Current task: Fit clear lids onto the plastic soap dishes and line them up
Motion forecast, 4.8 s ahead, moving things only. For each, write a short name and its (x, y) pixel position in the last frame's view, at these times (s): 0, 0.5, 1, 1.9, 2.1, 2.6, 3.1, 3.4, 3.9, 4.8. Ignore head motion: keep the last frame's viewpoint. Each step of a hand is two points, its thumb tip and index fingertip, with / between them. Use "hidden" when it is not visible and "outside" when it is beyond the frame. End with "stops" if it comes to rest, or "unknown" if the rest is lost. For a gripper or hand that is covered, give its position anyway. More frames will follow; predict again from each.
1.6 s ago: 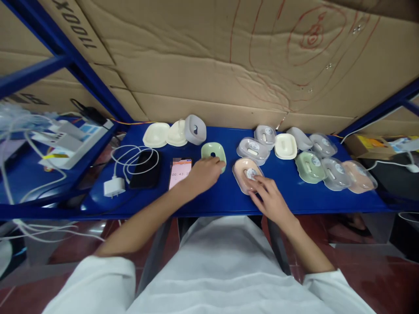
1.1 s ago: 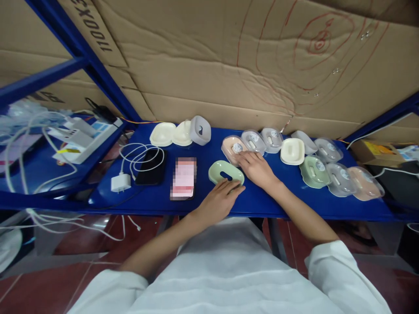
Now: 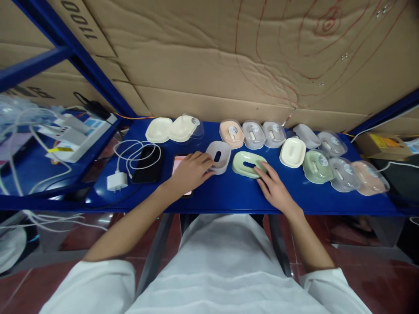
green soap dish tray: (249, 164) (248, 168) (247, 176) (251, 181) (253, 182) (244, 172) (243, 176) (244, 179) (251, 177) (258, 176)
cream soap dish base: (293, 153) (280, 167) (248, 189) (252, 188) (254, 187) hidden hidden hidden hidden hidden
clear lid with sticker: (196, 127) (196, 127) (196, 127) (196, 127) (196, 127) (196, 127) (209, 136) (246, 174) (253, 174) (259, 172)
left hand: (213, 171)/(214, 167) (238, 179)/(242, 177) (235, 188)/(239, 187) (245, 196)/(248, 190) (248, 195)/(250, 191) (205, 137)/(200, 121) (212, 147)/(209, 131) (240, 192)/(246, 175) (242, 191)/(245, 169) (252, 186)/(255, 176)
right hand: (260, 181)/(254, 167) (272, 179)/(272, 169) (267, 199)/(258, 199) (258, 196)/(260, 183) (260, 197)/(259, 185) (250, 190)/(248, 176) (251, 193)/(248, 181) (257, 193)/(260, 180) (256, 191)/(257, 175) (259, 187)/(274, 164)

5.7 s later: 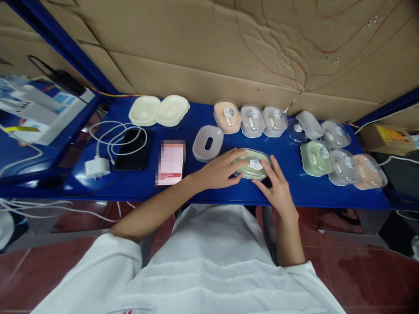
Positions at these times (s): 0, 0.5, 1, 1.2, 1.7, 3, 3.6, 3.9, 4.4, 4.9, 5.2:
green soap dish tray: (253, 166) (244, 156) (204, 132) (201, 123) stops
grey slotted soap dish tray: (208, 144) (213, 173) (212, 180) (210, 176) (244, 175) (233, 174) (234, 172) stops
clear lid with sticker: (254, 163) (245, 153) (203, 128) (201, 120) stops
clear lid with sticker: hidden hidden hidden hidden hidden (170, 112) (173, 112) (201, 115) (232, 166) stops
left hand: (242, 174)/(251, 168) (211, 203)/(229, 199) (219, 207)/(230, 207) (200, 177)/(205, 173) (172, 122)/(171, 121) (181, 123)/(176, 107) (174, 114)/(170, 111) (189, 136)/(186, 124) (220, 187)/(226, 176) (222, 185)/(227, 177) (222, 183)/(230, 176)
right hand: (254, 181)/(262, 159) (250, 175)/(250, 153) (216, 144)/(207, 129) (215, 169)/(206, 151) (239, 193)/(239, 180) (238, 191)/(230, 181) (237, 192)/(230, 181) (238, 191)/(251, 168) (245, 186)/(254, 169) (239, 188)/(243, 171) (242, 186)/(245, 169)

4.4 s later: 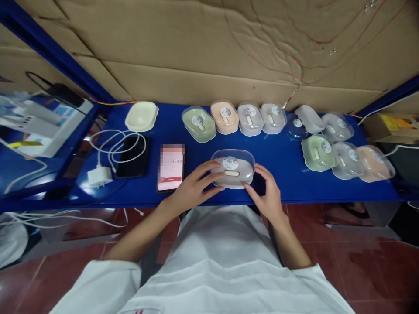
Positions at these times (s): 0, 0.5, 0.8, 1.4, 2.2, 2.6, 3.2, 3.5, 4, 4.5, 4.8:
grey slotted soap dish tray: (232, 173) (233, 173) (234, 171) (234, 168) (232, 168) (231, 166) (224, 157) (222, 135) (226, 106) stops
clear lid with sticker: (198, 121) (198, 121) (198, 121) (198, 121) (198, 121) (198, 121) (198, 121) (198, 121) (198, 121) (195, 115) (195, 113)
clear lid with sticker: (232, 166) (232, 168) (234, 166) (234, 164) (232, 165) (231, 162) (224, 154) (221, 132) (226, 102) stops
left hand: (221, 188)/(226, 177) (223, 186)/(228, 178) (223, 184)/(231, 176) (222, 182)/(232, 173) (179, 141)/(182, 127) (170, 123)/(163, 121) (218, 168)/(228, 148) (210, 144)/(223, 126) (206, 107)/(223, 98) (189, 129)/(195, 118) (165, 116)/(157, 103)
right hand: (246, 186)/(254, 168) (241, 188)/(243, 171) (243, 186)/(245, 169) (245, 184)/(244, 167) (243, 184)/(243, 166) (242, 183)/(241, 163) (269, 121)/(268, 115) (260, 129)/(260, 120) (251, 138)/(249, 123) (274, 123)/(275, 110) (298, 125)/(311, 113)

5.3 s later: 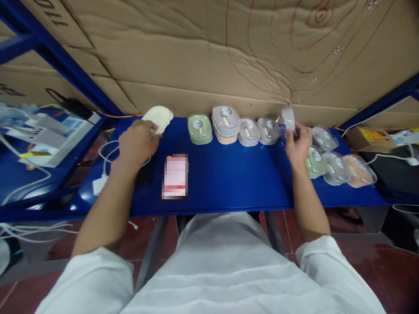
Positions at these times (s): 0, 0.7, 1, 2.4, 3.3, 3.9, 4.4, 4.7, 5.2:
grey slotted soap dish tray: (289, 120) (231, 156) (228, 156) (229, 158) (221, 157) (224, 153) (224, 151) (222, 153) (221, 156)
cream soap dish base: (157, 120) (230, 160) hidden hidden hidden hidden hidden hidden hidden
clear lid with sticker: (289, 136) (289, 136) (289, 136) (286, 135) (221, 156) (225, 152) (225, 151) (224, 151) (251, 133)
left hand: (163, 135)/(157, 129) (221, 169)/(226, 169) (220, 169)/(222, 167) (224, 172)/(228, 163) (216, 173)/(222, 152) (213, 167)/(222, 149) (174, 150)/(181, 124) (215, 173)/(225, 155) (214, 169)/(220, 162)
right hand: (289, 131)/(292, 123) (239, 169)/(231, 164) (235, 170)/(226, 165) (280, 141)/(289, 134) (231, 174)/(225, 162) (234, 173)/(226, 155) (234, 169)/(226, 153) (235, 168)/(230, 150) (257, 148)/(256, 129)

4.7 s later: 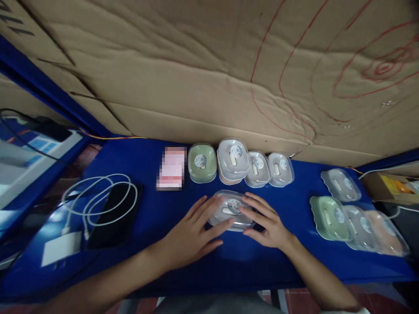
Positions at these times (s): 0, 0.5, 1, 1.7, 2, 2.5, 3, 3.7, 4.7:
grey slotted soap dish tray: (234, 159) (234, 159) (234, 159) (231, 156) (249, 159) (248, 169) (245, 157) hidden (269, 186)
grey slotted soap dish tray: (230, 212) (232, 210) (219, 200) (219, 197) (230, 208) (209, 223) stops
clear lid with sticker: (202, 161) (202, 161) (202, 161) (202, 161) (202, 161) (202, 161) (202, 161) (207, 153) (206, 149)
clear lid with sticker: (235, 155) (235, 155) (235, 155) (233, 153) (251, 155) (274, 166) hidden hidden hidden
clear lid with sticker: (232, 208) (274, 188) (246, 196) (252, 198) stops
clear lid with sticker: hidden hidden hidden hidden (230, 147) (230, 147) (230, 147) (230, 147) (231, 159)
left hand: (219, 236)/(235, 219) (217, 226)/(226, 218) (215, 231)/(221, 212) (220, 236)/(226, 221) (228, 249)/(236, 224) (247, 193)/(249, 173) (249, 181)/(249, 167) (207, 158)/(218, 149) (210, 181)/(218, 164)
right hand: (244, 230)/(241, 209) (273, 205)/(277, 188) (246, 225)/(245, 201) (236, 178)/(231, 153) (256, 177)/(251, 156) (266, 170)/(261, 155) (252, 185)/(246, 158) (231, 170)/(226, 164) (236, 181)/(224, 162)

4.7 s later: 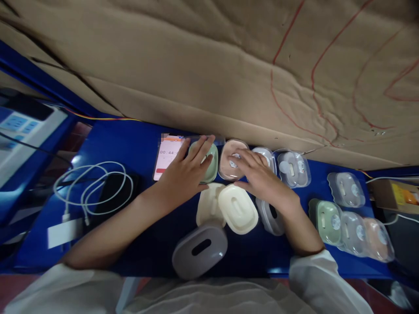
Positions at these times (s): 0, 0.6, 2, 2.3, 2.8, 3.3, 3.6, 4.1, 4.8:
green soap dish tray: (205, 162) (202, 156) (212, 152) (212, 149) (211, 147) (200, 157) stops
clear lid with sticker: (206, 146) (202, 132) stops
clear lid with sticker: (234, 160) hidden (237, 153) (236, 151) (243, 149) (239, 134) stops
clear lid with sticker: (264, 158) (264, 158) (264, 158) (264, 158) (264, 158) (264, 158) (263, 160) (268, 146) (268, 146)
left hand: (208, 178)/(219, 161) (202, 173)/(207, 172) (205, 168)/(216, 158) (207, 165)/(217, 152) (207, 163)/(217, 145) (214, 182)/(224, 173) (214, 182)/(223, 174) (214, 184)/(226, 172) (213, 185)/(226, 171)
right hand: (236, 180)/(225, 159) (250, 176)/(238, 175) (222, 185)/(221, 163) (225, 180)/(223, 163) (244, 163)/(235, 150) (266, 173)/(261, 149) (261, 177)/(253, 153) (259, 186)/(249, 171) (321, 153)/(311, 144)

